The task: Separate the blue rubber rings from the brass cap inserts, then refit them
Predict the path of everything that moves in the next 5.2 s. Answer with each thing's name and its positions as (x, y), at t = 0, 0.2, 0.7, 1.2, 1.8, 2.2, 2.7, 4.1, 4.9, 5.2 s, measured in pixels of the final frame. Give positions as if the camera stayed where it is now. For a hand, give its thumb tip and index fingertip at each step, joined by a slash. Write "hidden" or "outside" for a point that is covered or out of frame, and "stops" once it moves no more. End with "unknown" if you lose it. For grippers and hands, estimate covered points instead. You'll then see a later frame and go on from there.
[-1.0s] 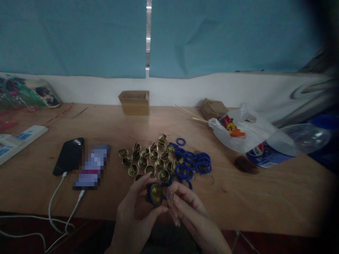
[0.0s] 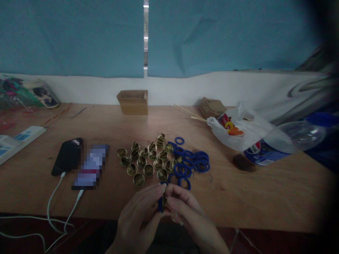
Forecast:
brass cap insert: (165, 202) (164, 204) (165, 205) (161, 200) (161, 199) (156, 191) (153, 191) (114, 188) stops
blue rubber ring: (160, 204) (160, 206) (161, 206) (158, 200) (158, 199) (154, 192) (152, 195) (114, 190) stops
brass cap insert: (162, 175) (162, 175) (162, 175) (162, 175) (162, 175) (162, 175) (162, 175) (164, 172) (166, 190) (165, 193)
blue rubber ring: (184, 184) (184, 184) (184, 184) (184, 184) (184, 184) (184, 184) (184, 184) (192, 180) (165, 189) (165, 191)
left hand: (158, 206)/(164, 192) (158, 208)/(163, 197) (163, 213)/(163, 193) (159, 205)/(161, 189) (162, 207)/(152, 184) (158, 201)/(149, 180) (152, 199)/(154, 186) (164, 178)/(162, 168) (161, 198)/(151, 175) (156, 190)/(152, 175)
right hand: (167, 196)/(166, 201) (166, 200)/(169, 206) (167, 195)/(170, 208) (166, 189)/(171, 208) (163, 187)/(168, 204) (164, 192)/(162, 200) (158, 207)/(154, 207) (191, 188)/(190, 187) (163, 200)/(165, 184) (162, 202)/(164, 183)

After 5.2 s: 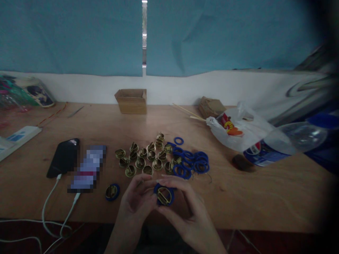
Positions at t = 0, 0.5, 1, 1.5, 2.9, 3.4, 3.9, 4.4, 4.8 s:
brass cap insert: (164, 196) (161, 198) (160, 197) (161, 203) (147, 190) (149, 190) (154, 199) (158, 203) (160, 206)
blue rubber ring: (164, 195) (160, 195) (159, 195) (160, 198) (146, 191) (149, 191) (153, 199) (156, 204) (158, 207)
thin wire clip: hidden hidden hidden hidden hidden hidden (201, 190) (170, 195) (168, 198)
left hand: (155, 193)/(150, 177) (152, 196)/(146, 181) (152, 194)/(145, 181) (152, 197)/(148, 184) (150, 194)/(146, 179) (152, 195)/(148, 180) (159, 210)/(152, 186) (163, 217)/(157, 191) (164, 219)/(159, 194)
right hand: (161, 205)/(163, 186) (170, 203)/(167, 183) (168, 203)/(170, 185) (171, 201)/(170, 187) (195, 177)/(193, 175) (196, 176)/(196, 181) (200, 188)/(196, 192) (174, 192)/(172, 204) (170, 195)/(170, 205)

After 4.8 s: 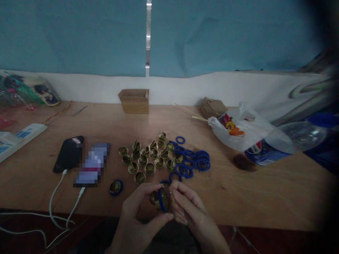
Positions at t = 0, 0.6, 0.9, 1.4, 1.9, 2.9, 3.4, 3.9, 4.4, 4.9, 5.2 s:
brass cap insert: (115, 186) (115, 186) (115, 186) (115, 186) (115, 186) (115, 186) (115, 186) (109, 182) stops
blue rubber ring: (116, 188) (116, 188) (116, 188) (116, 188) (116, 188) (116, 188) (116, 188) (110, 183) stops
brass cap insert: (163, 200) (164, 203) (163, 205) (158, 205) (158, 208) (162, 201) (129, 200) (128, 195) (126, 190) (125, 185) (125, 185)
blue rubber ring: (161, 200) (160, 204) (160, 206) (156, 203) (155, 203) (156, 204) (132, 200) (130, 196) (127, 191) (125, 186) (125, 186)
brass cap insert: (140, 178) (140, 178) (140, 178) (140, 178) (140, 178) (140, 178) (140, 178) (140, 178) (140, 180) (156, 193) (161, 201)
blue rubber ring: hidden hidden hidden hidden hidden (181, 171) (181, 171) (181, 171) (185, 170) (169, 202) (163, 201)
thin wire clip: (171, 193) (168, 206) (166, 210) hidden hidden hidden hidden hidden hidden hidden hidden
left hand: (166, 213)/(162, 189) (166, 215)/(165, 188) (165, 216)/(165, 191) (154, 212)/(158, 202) (154, 212)/(153, 209) (164, 214)/(161, 195) (128, 204)/(133, 185) (139, 185)/(139, 176) (142, 185)/(141, 186) (162, 200)/(153, 180) (168, 208)/(162, 187)
right hand: (172, 190)/(172, 200) (170, 200)/(171, 208) (168, 204)/(172, 210) (163, 215)/(159, 214) (164, 219)/(155, 217) (162, 194)/(165, 188) (191, 187)/(192, 187) (190, 179)/(190, 178) (188, 175)/(186, 176) (178, 194)/(170, 191) (169, 193)/(162, 190)

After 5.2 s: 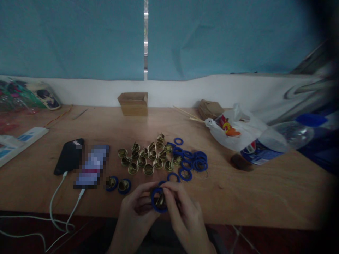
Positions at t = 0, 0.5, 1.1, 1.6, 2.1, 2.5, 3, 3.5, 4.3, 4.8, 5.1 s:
brass cap insert: (158, 200) (164, 198) (162, 200) (160, 194) (162, 194) (163, 200) (157, 190) (149, 193) stops
blue rubber ring: (160, 199) (163, 196) (162, 197) (160, 193) (161, 192) (162, 195) (157, 193) (149, 195) stops
blue rubber ring: (185, 174) (185, 174) (185, 174) (185, 174) (185, 174) (185, 174) (185, 174) (185, 175) (205, 176) stops
left hand: (166, 207)/(160, 186) (158, 199)/(162, 182) (156, 197)/(157, 182) (153, 192)/(155, 178) (162, 201)/(162, 180) (156, 196)/(163, 187) (157, 199)/(159, 183) (152, 204)/(147, 183) (151, 203)/(148, 185) (149, 204)/(147, 188) (149, 203)/(148, 189)
right hand: (166, 192)/(160, 189) (172, 189)/(164, 186) (170, 196)/(160, 187) (169, 195)/(161, 181) (170, 197)/(162, 180) (172, 199)/(162, 188) (167, 204)/(157, 197) (187, 180)/(186, 177) (210, 183)/(209, 185) (187, 177)/(187, 178) (188, 174)/(188, 178)

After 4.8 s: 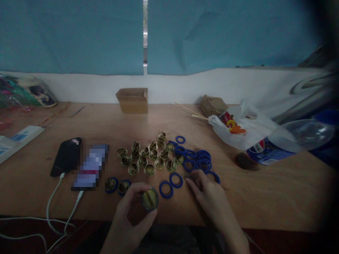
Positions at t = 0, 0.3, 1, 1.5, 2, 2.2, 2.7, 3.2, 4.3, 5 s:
brass cap insert: (150, 199) (150, 198) (151, 198) (146, 200) (147, 200) (146, 200) (148, 200) (157, 202) (149, 196) (160, 206)
blue rubber ring: (150, 200) (150, 200) (151, 200) (146, 201) (147, 201) (146, 201) (148, 202) (156, 203) (149, 197) (157, 206)
thin wire clip: hidden hidden (192, 178) (191, 172) (196, 173) (193, 173) (192, 172) (167, 192) (175, 192) (166, 204)
left hand: (151, 207)/(148, 191) (150, 207)/(150, 192) (151, 208)/(150, 193) (149, 208)/(146, 194) (148, 209)/(147, 193) (146, 209)/(146, 194) (149, 210)/(148, 194) (156, 206)/(164, 195) (148, 201)/(151, 176) (166, 226)/(157, 197)
right hand: (189, 178)/(190, 179) (191, 175)/(190, 178) (196, 173)/(195, 177) (194, 169)/(195, 176) (199, 171)/(198, 179) (196, 171)/(198, 184) (193, 171)/(193, 175) (170, 191)/(171, 199) (176, 189)/(180, 206) (167, 201)/(168, 206)

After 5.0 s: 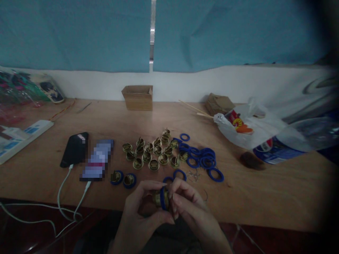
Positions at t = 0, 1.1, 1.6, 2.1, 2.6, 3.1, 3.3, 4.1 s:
brass cap insert: (116, 176) (116, 176) (116, 176) (116, 176) (116, 176) (116, 176) (116, 176) (110, 171)
blue rubber ring: (117, 178) (117, 178) (117, 178) (117, 178) (117, 178) (117, 178) (117, 178) (111, 173)
brass cap insert: (129, 180) (129, 180) (129, 180) (129, 180) (129, 180) (129, 180) (129, 180) (121, 162)
blue rubber ring: (130, 181) (130, 181) (130, 181) (130, 181) (130, 181) (130, 181) (130, 181) (122, 164)
brass cap insert: (165, 198) (166, 203) (166, 204) (166, 204) (165, 191) (156, 192) (144, 195) (124, 174)
blue rubber ring: (163, 198) (162, 200) (162, 201) (162, 201) (161, 190) (160, 192) (148, 194) (125, 177)
left hand: (171, 217)/(162, 189) (156, 199)/(169, 197) (157, 202)/(174, 201) (156, 199)/(173, 200) (155, 193)/(165, 188) (157, 198)/(159, 184) (147, 201)/(151, 186) (125, 188)/(130, 177)
right hand: (173, 193)/(173, 199) (170, 213)/(167, 218) (171, 216)/(168, 219) (168, 215)/(165, 217) (174, 192)/(177, 183) (174, 189)/(178, 185) (192, 184)/(195, 185) (210, 181)/(210, 182)

